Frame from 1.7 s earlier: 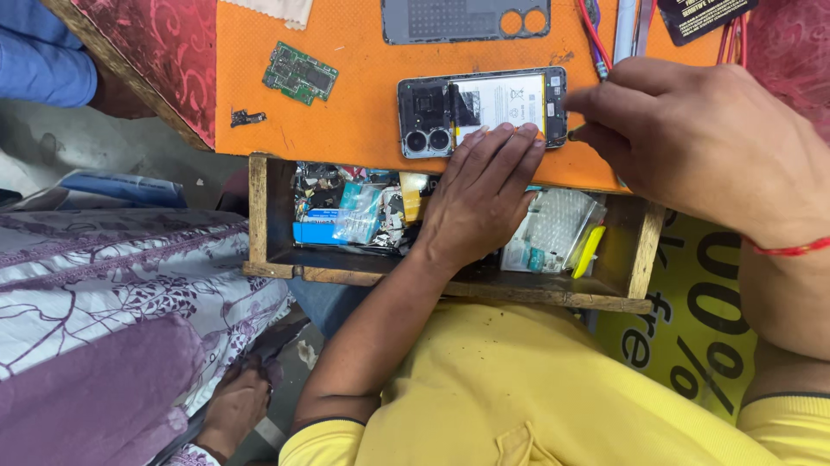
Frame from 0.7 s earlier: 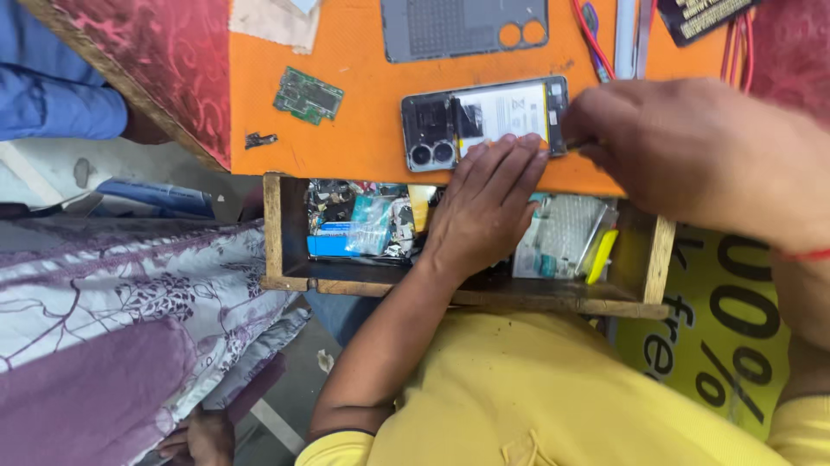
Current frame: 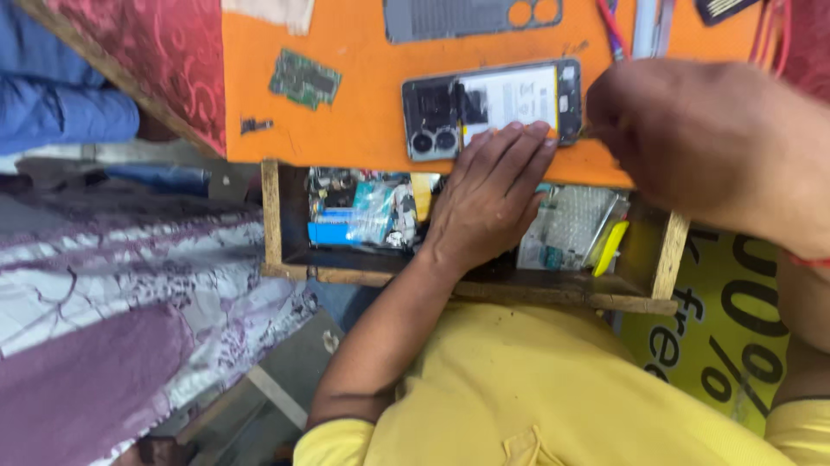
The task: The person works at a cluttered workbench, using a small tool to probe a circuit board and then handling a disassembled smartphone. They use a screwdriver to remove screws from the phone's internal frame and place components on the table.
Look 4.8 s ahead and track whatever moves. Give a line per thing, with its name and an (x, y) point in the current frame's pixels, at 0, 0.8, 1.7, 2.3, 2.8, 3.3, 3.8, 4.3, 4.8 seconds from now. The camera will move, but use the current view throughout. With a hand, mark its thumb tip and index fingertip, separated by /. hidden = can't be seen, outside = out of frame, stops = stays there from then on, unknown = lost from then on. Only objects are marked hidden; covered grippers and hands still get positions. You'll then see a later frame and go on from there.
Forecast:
yellow and black screwdriver: (599, 129) (609, 116) hidden hidden (616, 124) hidden hidden hidden (680, 125)
right hand: (604, 123)/(619, 94) (584, 127)/(601, 92) outside outside (591, 141)/(598, 127) (586, 135)/(592, 120) (597, 138)/(584, 125) (599, 147)/(582, 134) (651, 123)/(660, 96)

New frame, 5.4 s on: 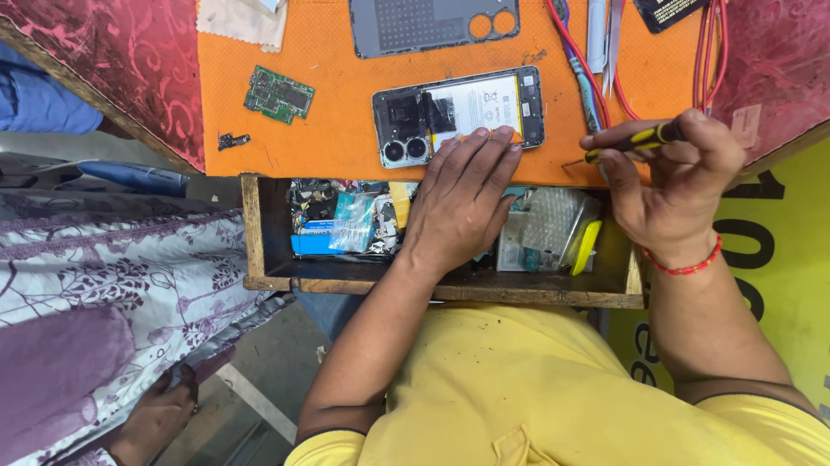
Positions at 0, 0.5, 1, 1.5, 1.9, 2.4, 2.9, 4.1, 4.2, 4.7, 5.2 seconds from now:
yellow and black screwdriver: (635, 141) (645, 131) (643, 139) (639, 135) (637, 137) (640, 133) (643, 135) (577, 138) (585, 113) (594, 112) (608, 113)
right hand: (619, 146)/(708, 118) (605, 136)/(709, 116) (602, 140)/(698, 129) (601, 136)/(696, 125) (603, 134)/(695, 125) (606, 130)/(700, 120) (606, 132)/(700, 124) (576, 140)/(576, 110) (576, 142)/(577, 108) (575, 126)/(587, 104) (596, 124)/(608, 92)

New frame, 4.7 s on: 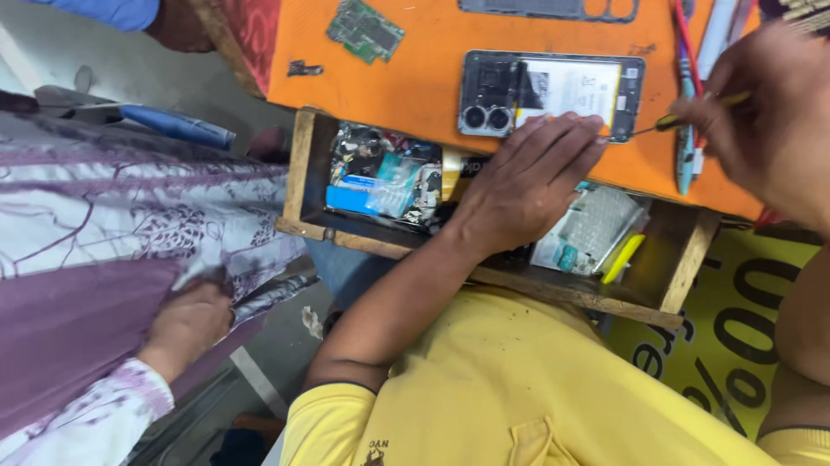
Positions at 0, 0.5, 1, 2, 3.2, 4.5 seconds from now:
yellow and black screwdriver: (707, 109) (712, 115) (710, 113) outside (402, 155) (650, 47)
small black phone component: (305, 69) (305, 69) (305, 69) (305, 69) (310, 98) (295, 100)
left hand: (573, 189)/(596, 140) (571, 184)/(597, 140) (569, 184)/(595, 137) (560, 192)/(574, 152) (290, 125)/(278, 112) (305, 113)/(297, 88)
right hand: (680, 121)/(703, 99) (694, 125)/(719, 94) (686, 120)/(714, 84) outside (406, 152)/(389, 151) (623, 58)/(632, 53)

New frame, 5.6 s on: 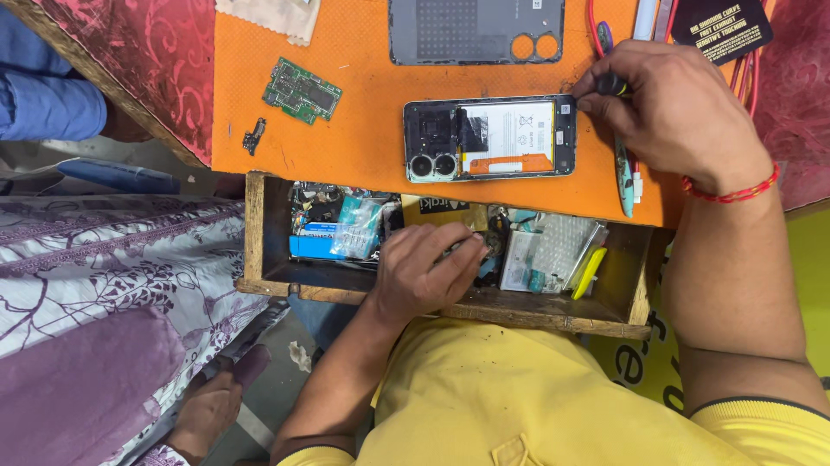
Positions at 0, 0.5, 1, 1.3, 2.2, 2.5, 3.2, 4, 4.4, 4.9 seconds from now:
yellow and black screwdriver: (610, 85) (607, 81) (561, 111) (499, 140) (453, 118) (445, 121) (425, 127) (441, 73) (436, 78) (404, 79)
left hand: (481, 247)/(477, 241) (481, 243)/(474, 237) (484, 254)/(474, 241) (478, 251)/(470, 237) (449, 227)/(413, 189) (448, 230)/(413, 192) (449, 230)/(416, 191) stops
right hand: (588, 103)/(597, 93) (586, 100)/(598, 87) (552, 116)/(552, 121) (490, 140)/(495, 134) (447, 130)/(444, 116) (411, 124)/(410, 117) (425, 137)/(402, 123) (432, 96)/(471, 42) (420, 102)/(461, 72) (398, 111)/(406, 76)

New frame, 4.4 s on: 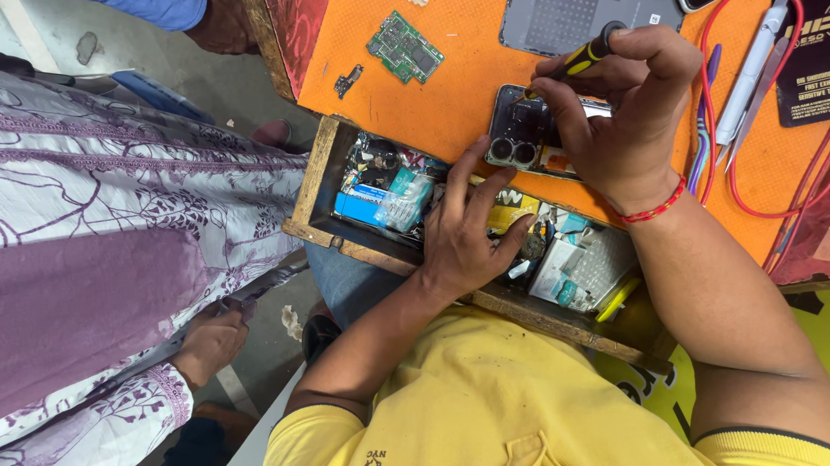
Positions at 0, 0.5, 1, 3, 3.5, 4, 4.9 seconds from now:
yellow and black screwdriver: (578, 60) (546, 54) (520, 78) (644, 32) (638, 18) hidden hidden
left hand: (531, 218)/(509, 169) (529, 217)/(507, 167) (527, 215)/(505, 165) (521, 193)/(509, 165) (518, 194)/(509, 174) (507, 209)/(499, 186) (443, 254)/(429, 265)
right hand: (545, 84)/(618, 56) (525, 86)/(551, 51) (527, 86)/(525, 46) (626, 78)/outside (614, 74)/(649, 24) unknown

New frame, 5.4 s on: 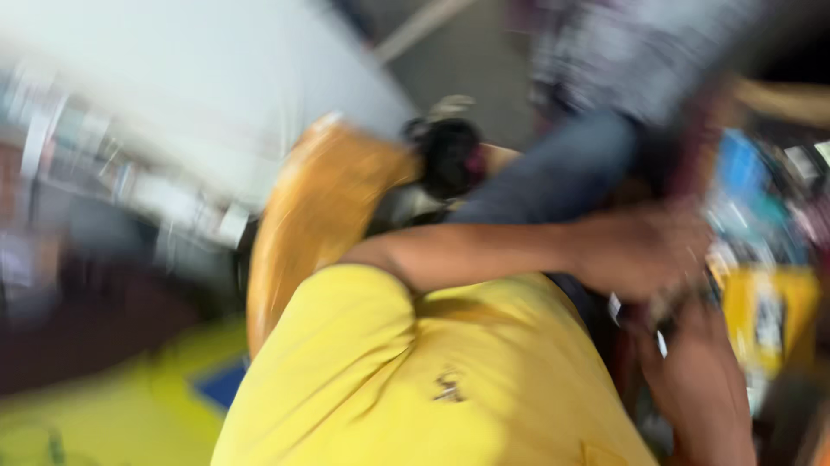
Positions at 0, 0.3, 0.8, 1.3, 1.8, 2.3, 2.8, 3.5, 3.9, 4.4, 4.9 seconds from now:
wooden drawer of parts: (746, 298) (773, 302) (797, 339) (773, 312) (769, 252) (785, 285) (734, 294) (758, 296) stops
left hand: (663, 291)/(688, 269) (612, 334)/(668, 318) (103, 206)/(43, 259) (148, 231)/(121, 240) (580, 280)/(590, 264) (614, 253)/(607, 246) (783, 315)/(792, 302) outside/(804, 258) (791, 271)/(760, 260) (737, 270)/(721, 259) (735, 279)/(708, 265)
right hand: (634, 329)/(678, 305) (662, 358)/(715, 320) (675, 391)/(730, 350) (651, 354)/(714, 310) (660, 305)/(695, 248) (691, 326)/(730, 278) (708, 319)/(710, 315) outside outside outside outside

